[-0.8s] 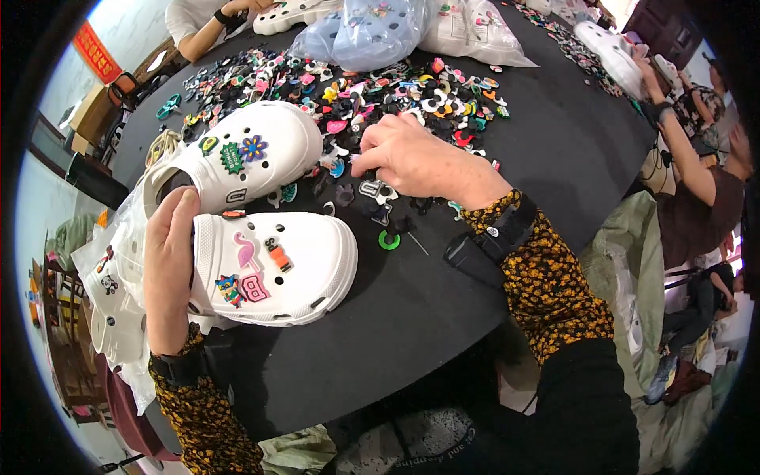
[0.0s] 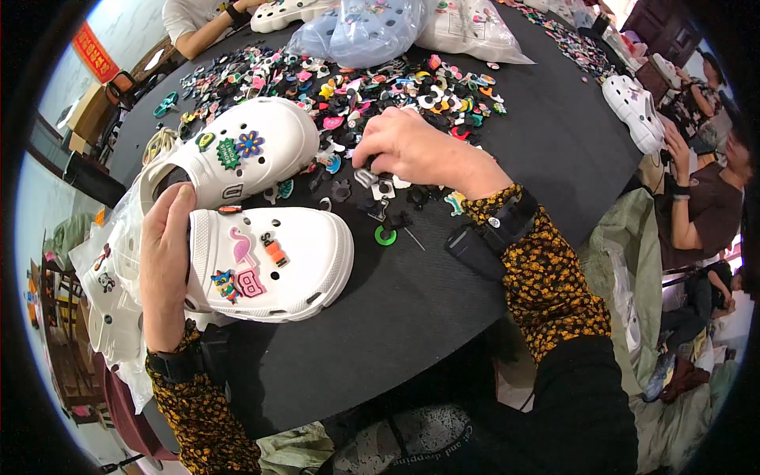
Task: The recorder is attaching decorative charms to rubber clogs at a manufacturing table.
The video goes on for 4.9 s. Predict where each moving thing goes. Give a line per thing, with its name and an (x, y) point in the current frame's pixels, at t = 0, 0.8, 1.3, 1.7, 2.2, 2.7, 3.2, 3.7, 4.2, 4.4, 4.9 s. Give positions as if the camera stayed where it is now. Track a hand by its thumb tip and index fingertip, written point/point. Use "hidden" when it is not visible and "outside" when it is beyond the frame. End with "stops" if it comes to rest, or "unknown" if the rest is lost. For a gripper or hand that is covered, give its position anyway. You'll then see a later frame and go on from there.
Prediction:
black-and-white letter X charm: hidden hidden (379, 154) (384, 148) (370, 150) (374, 184) stops
black-and-white number 1 charm: hidden hidden (367, 137) (368, 135) (369, 128) (378, 120) (382, 129) hidden hidden hidden hidden
small red charm: hidden hidden (429, 165) (429, 165) (429, 165) (429, 165) (429, 165) (427, 165) (420, 135) (418, 113) (414, 88)
right hand: (377, 166)/(366, 164) (372, 172)/(366, 163) (374, 135)/(359, 136) (380, 135)/(357, 133) (373, 129)/(357, 127) (379, 126)/(363, 113) (386, 129)/(379, 123) (435, 166)/(432, 155) (429, 139)/(418, 134) (425, 116)/(413, 110) (423, 95)/(397, 86)

